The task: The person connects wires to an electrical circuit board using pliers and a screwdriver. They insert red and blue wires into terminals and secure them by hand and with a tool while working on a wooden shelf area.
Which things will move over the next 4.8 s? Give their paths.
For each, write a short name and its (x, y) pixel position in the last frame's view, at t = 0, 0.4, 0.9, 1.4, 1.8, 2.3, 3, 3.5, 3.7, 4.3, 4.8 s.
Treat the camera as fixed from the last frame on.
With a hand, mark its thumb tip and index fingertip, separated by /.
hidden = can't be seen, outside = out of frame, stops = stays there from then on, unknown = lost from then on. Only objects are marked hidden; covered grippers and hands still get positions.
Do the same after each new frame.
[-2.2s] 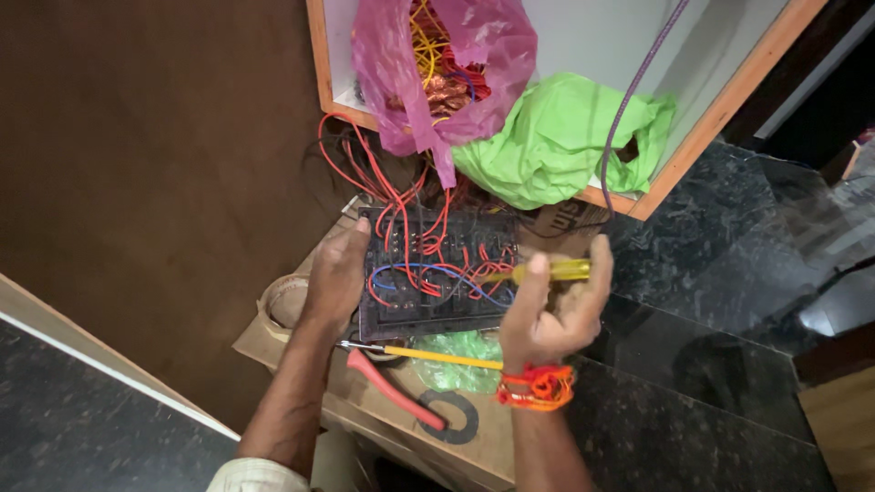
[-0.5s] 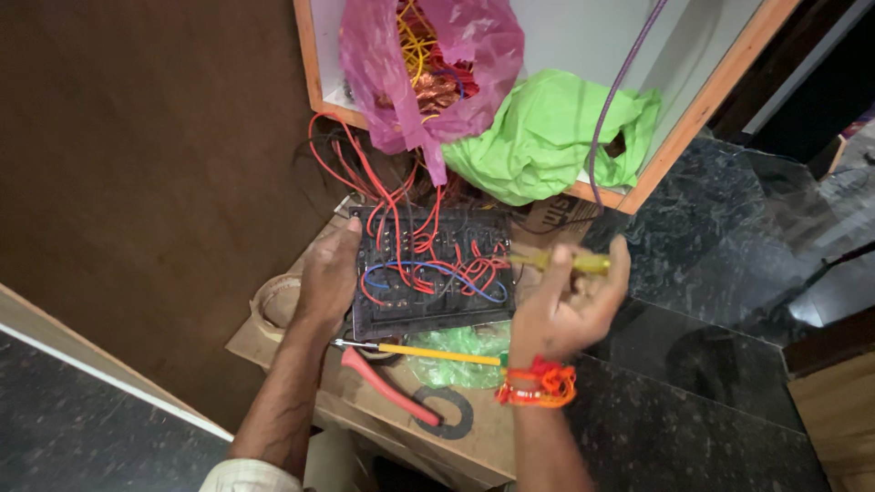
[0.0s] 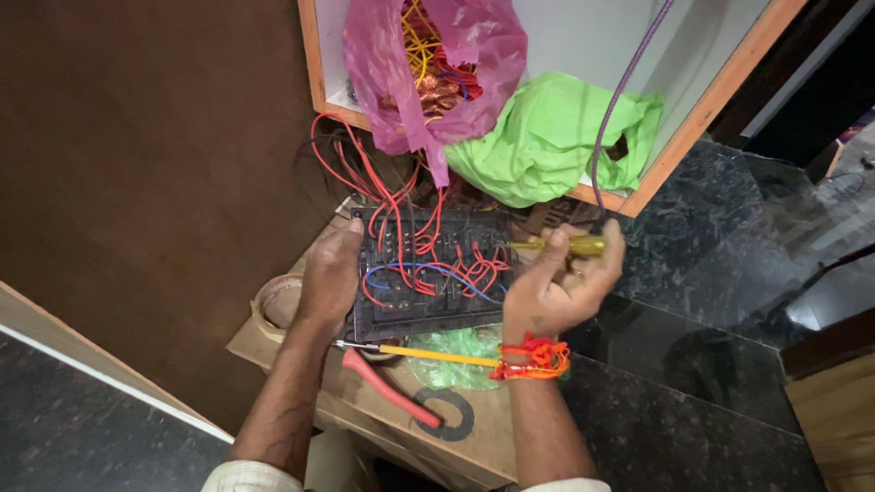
yellow tester screwdriver: (566, 245) (537, 235) (539, 236) (541, 237) (540, 239) (544, 238) (526, 220) (530, 232) (523, 230) stops
right hand: (556, 230)/(611, 217) (527, 227)/(568, 211) (529, 227)/(570, 211) (532, 229)/(574, 213) (531, 230)/(570, 213) (537, 229)/(580, 213) (516, 219)/(552, 190) (520, 223)/(565, 206) (523, 231)/(561, 203) (518, 232)/(551, 203) (503, 228)/(531, 201)

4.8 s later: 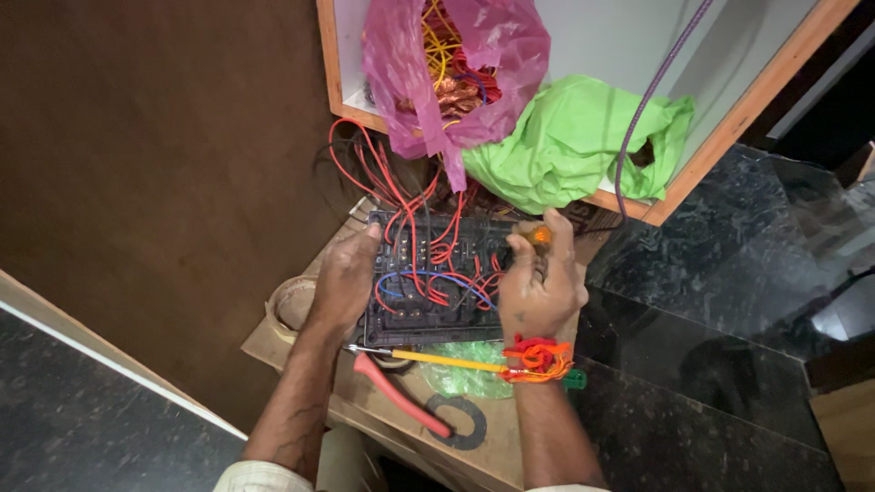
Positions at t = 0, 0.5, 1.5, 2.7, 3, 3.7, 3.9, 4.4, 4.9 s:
yellow tester screwdriver: (537, 238) (554, 257) (537, 254) (571, 262) (566, 252) (567, 249) (587, 263) (595, 309) (576, 322)
right hand: (521, 235)/(551, 209) (536, 251)/(585, 234) (525, 243)/(573, 224) (553, 249)/(614, 240) (544, 244)/(603, 223) (554, 248)/(591, 220) (568, 259)/(620, 238) (586, 304)/(647, 298) (572, 313)/(618, 308)

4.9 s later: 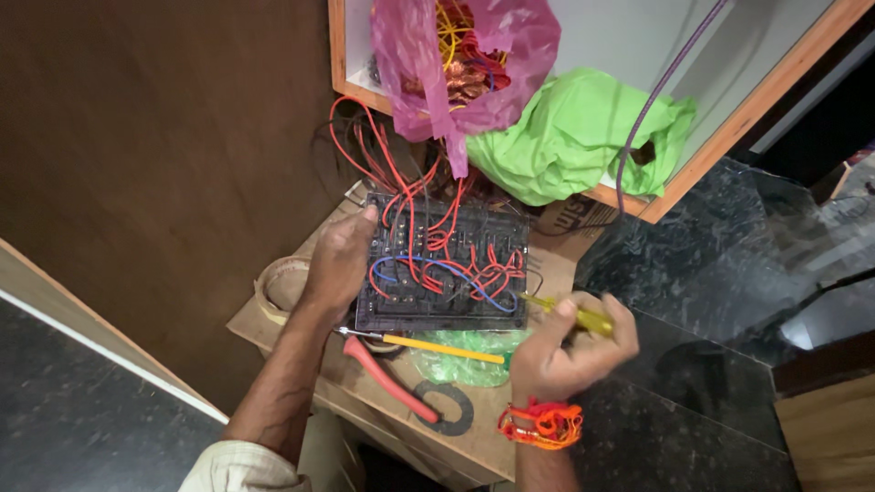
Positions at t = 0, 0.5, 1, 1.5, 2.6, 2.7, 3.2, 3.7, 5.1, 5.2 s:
yellow tester screwdriver: (576, 314) (562, 298) (556, 290) (546, 281) (575, 298) (572, 297) (564, 292) (561, 290) (565, 295) (562, 298)
right hand: (572, 305)/(619, 302) (554, 283)/(595, 273) (537, 279)/(599, 257) (537, 276)/(588, 247) (564, 286)/(618, 270) (561, 285)/(615, 269) (550, 279)/(599, 261) (549, 281)/(594, 259) stops

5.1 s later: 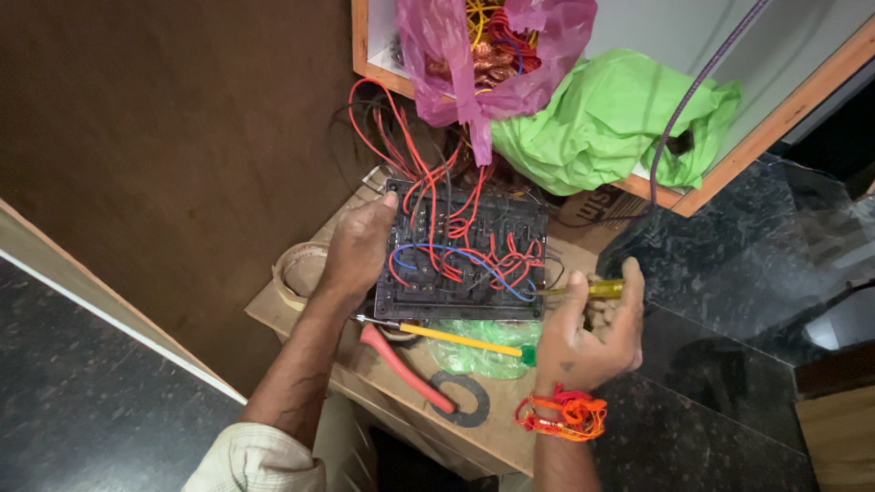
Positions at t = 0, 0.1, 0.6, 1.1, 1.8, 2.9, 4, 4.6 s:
left hand: (391, 198)/(403, 230) (390, 200)/(404, 229) (391, 198)/(412, 218) (390, 196)/(409, 223) (390, 197)/(409, 223) (393, 198)/(413, 212) (400, 198)/(416, 226) (392, 201)/(418, 220)
right hand: (585, 278)/(629, 257) (579, 275)/(624, 260) (574, 276)/(616, 259) (583, 274)/(615, 264) (589, 283)/(630, 257) (561, 277)/(616, 259) (561, 280)/(608, 266) (563, 282)/(610, 265)

